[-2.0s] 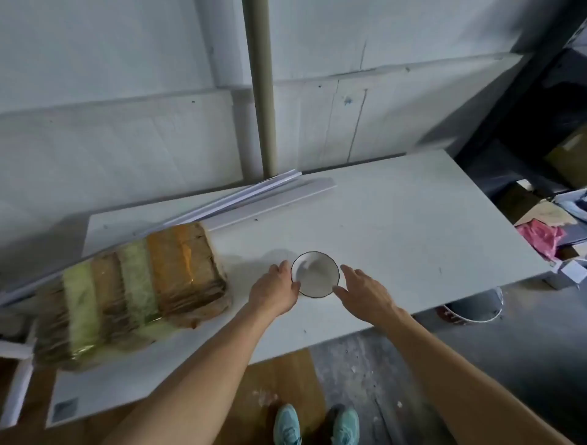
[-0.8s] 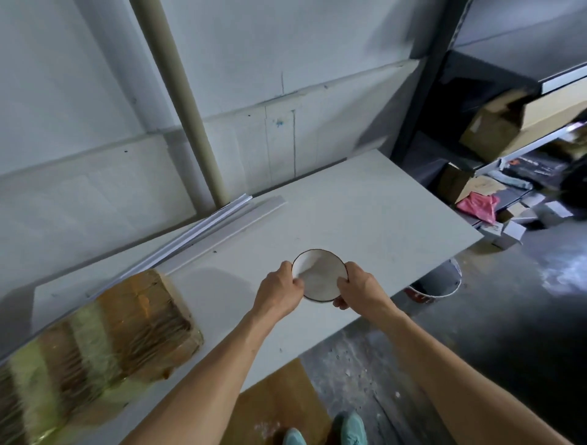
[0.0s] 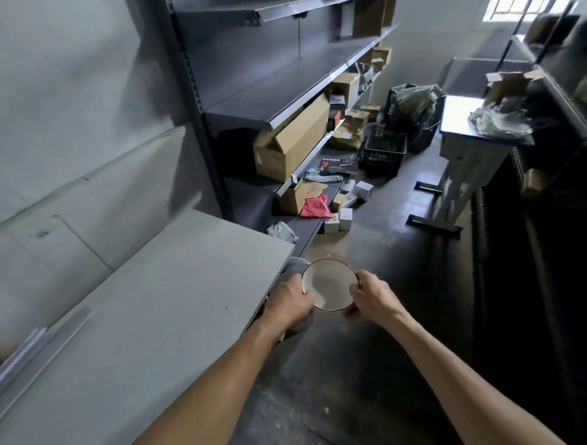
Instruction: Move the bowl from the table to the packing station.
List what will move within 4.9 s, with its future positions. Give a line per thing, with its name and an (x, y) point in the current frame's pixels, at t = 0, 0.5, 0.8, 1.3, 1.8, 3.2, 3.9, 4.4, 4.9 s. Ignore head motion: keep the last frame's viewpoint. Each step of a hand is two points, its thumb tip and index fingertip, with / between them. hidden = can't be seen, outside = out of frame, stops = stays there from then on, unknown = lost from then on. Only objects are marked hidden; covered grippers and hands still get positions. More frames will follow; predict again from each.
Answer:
small white bowl with dark rim: (329, 284) (403, 248) (403, 211) (414, 176) (454, 150) (455, 105) (450, 92) (453, 87) (466, 91)
left hand: (308, 289)/(301, 286) (386, 248)/(379, 252) (389, 208)/(382, 214) (400, 174)/(397, 179) (441, 149)/(438, 154) (449, 101)/(444, 108) (441, 90)/(439, 94) (446, 85)/(444, 90) (459, 88)/(457, 91)
right hand: (358, 288)/(351, 290) (430, 254)/(419, 254) (425, 215)/(416, 217) (432, 179)/(425, 184) (472, 151)/(464, 156) (467, 106)/(462, 109) (459, 93)/(455, 96) (462, 88)/(458, 89) (475, 91)/(471, 93)

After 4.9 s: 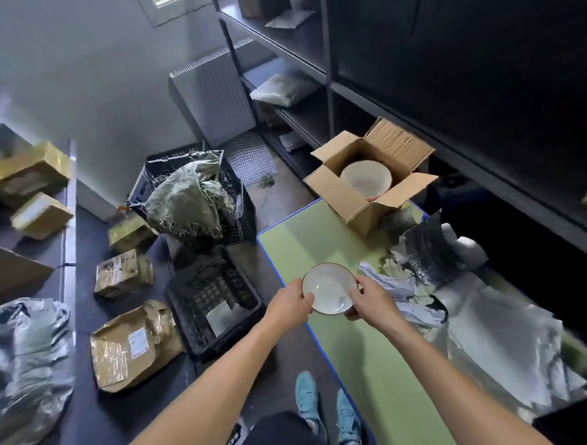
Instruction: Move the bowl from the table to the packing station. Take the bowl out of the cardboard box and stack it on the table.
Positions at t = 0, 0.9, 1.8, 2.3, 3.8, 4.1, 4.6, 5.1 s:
small white bowl with dark rim: (329, 288) (314, 264) (321, 260) stops
white bowl with red rim: (366, 180) (366, 180) (366, 180) (366, 180) (368, 178) (368, 172) (356, 172) (324, 229)
left hand: (308, 294)/(308, 295) (298, 256)/(299, 256) (308, 247)/(314, 236) (324, 185)/(329, 180) (346, 167)/(359, 160) (346, 159)/(357, 152) (327, 152)/(345, 149) (298, 206)/(311, 201)
right hand: (354, 287)/(345, 287) (325, 274)/(328, 273) (335, 271)/(340, 271) (346, 212)/(350, 204) (373, 191)/(396, 180) (372, 186)/(400, 169) (375, 182)/(384, 172) (342, 241)/(350, 228)

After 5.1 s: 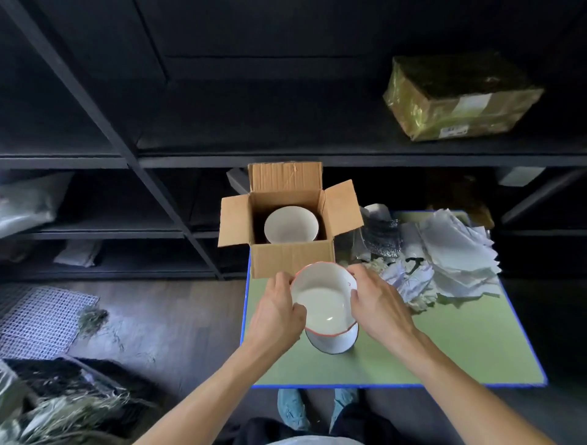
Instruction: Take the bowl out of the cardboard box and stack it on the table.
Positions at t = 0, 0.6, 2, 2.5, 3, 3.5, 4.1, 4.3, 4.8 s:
white bowl with red rim: (324, 298) (332, 322) (329, 330) stops
white bowl with dark rim: (291, 227) (291, 227) (289, 223) (290, 219) (297, 213) (323, 283) (333, 316) (334, 319) (336, 321)
left hand: (293, 307)/(298, 288) (301, 328)/(306, 312) (276, 226)/(268, 213) (275, 226)/(267, 207) (262, 222)/(268, 204) (292, 293)/(299, 268) (306, 317)/(304, 296) (308, 320)/(305, 299) (304, 267)/(300, 262)
right hand: (359, 291)/(349, 274) (363, 320)/(354, 296) (303, 228)/(305, 209) (308, 228)/(310, 197) (332, 219)/(325, 198) (360, 280)/(351, 255) (370, 314)/(360, 295) (371, 318)/(362, 300) (349, 289)/(341, 277)

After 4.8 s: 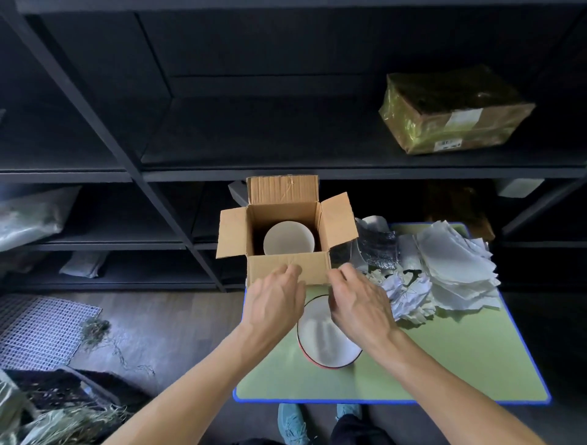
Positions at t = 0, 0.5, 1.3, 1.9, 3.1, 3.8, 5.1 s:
white bowl with dark rim: (289, 239) (288, 233) (285, 228) (314, 269) (332, 328) stops
left hand: (299, 278)/(295, 273) (279, 235)/(272, 224) (263, 227)/(264, 215) (277, 265)/(288, 247) (304, 274)/(299, 269) (280, 242)/(271, 234) (260, 234)/(273, 219)
right hand: (343, 300)/(336, 288) (297, 244)/(302, 228) (304, 232)/(309, 207) (354, 263)/(336, 239) (344, 287)/(336, 273) (293, 248)/(302, 242) (336, 235)/(322, 210)

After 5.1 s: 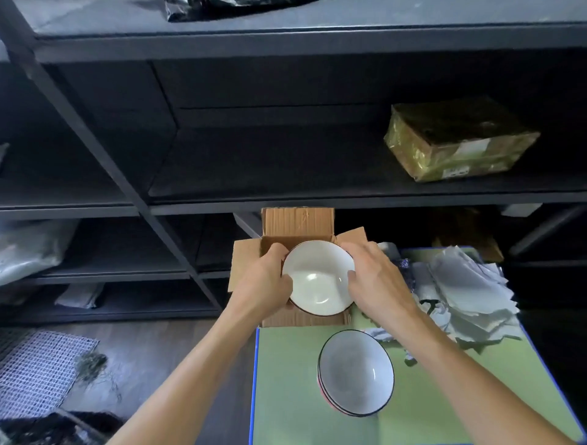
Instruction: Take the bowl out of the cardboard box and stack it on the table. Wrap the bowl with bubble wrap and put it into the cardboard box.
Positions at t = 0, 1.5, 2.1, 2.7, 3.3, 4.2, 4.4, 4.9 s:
white bowl with dark rim: (319, 277) (356, 367) stops
bubble wrap sheet: (471, 284) (471, 284) (471, 284) (471, 284) (471, 284) (471, 287) (478, 284) (427, 281)
left hand: (280, 276)/(292, 258) (317, 309)/(318, 295) (319, 301)/(313, 288) (349, 301)/(348, 288) (422, 308)/(417, 289) (454, 282)/(449, 275) (469, 265)/(450, 274) (416, 265)/(418, 268)
right hand: (358, 274)/(342, 248) (372, 342)/(368, 313) (363, 329)/(358, 304) (370, 319)/(368, 297) (456, 316)/(449, 296) (518, 310)/(514, 303) (518, 312)/(509, 312) (477, 281)/(476, 268)

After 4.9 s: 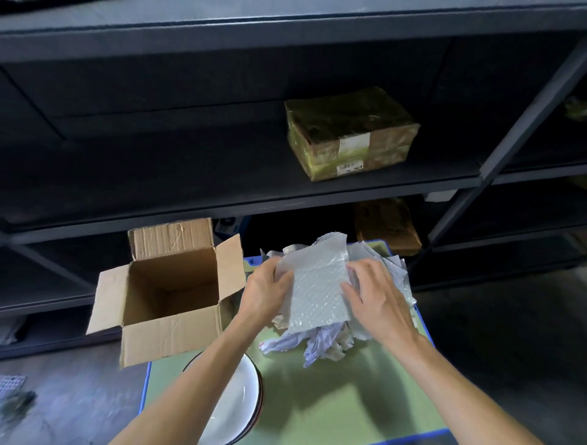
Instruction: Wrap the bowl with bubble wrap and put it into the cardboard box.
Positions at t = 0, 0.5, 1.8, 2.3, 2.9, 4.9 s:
white bowl with dark rim: (226, 399) (226, 399) (186, 330) (161, 328) (169, 304) (201, 303)
bubble wrap sheet: (315, 285) (235, 303) (163, 368) (145, 364) (206, 339) hidden
left hand: (287, 274)/(290, 277) (204, 305)/(203, 293) (141, 330)/(154, 321) (113, 334)/(137, 309) (128, 301)/(143, 294) (180, 292)/(184, 300)
right hand: (344, 284)/(347, 269) (262, 287)/(260, 273) (204, 302)/(196, 294) (178, 306)/(183, 296) (187, 288)/(186, 283) (200, 295)/(219, 284)

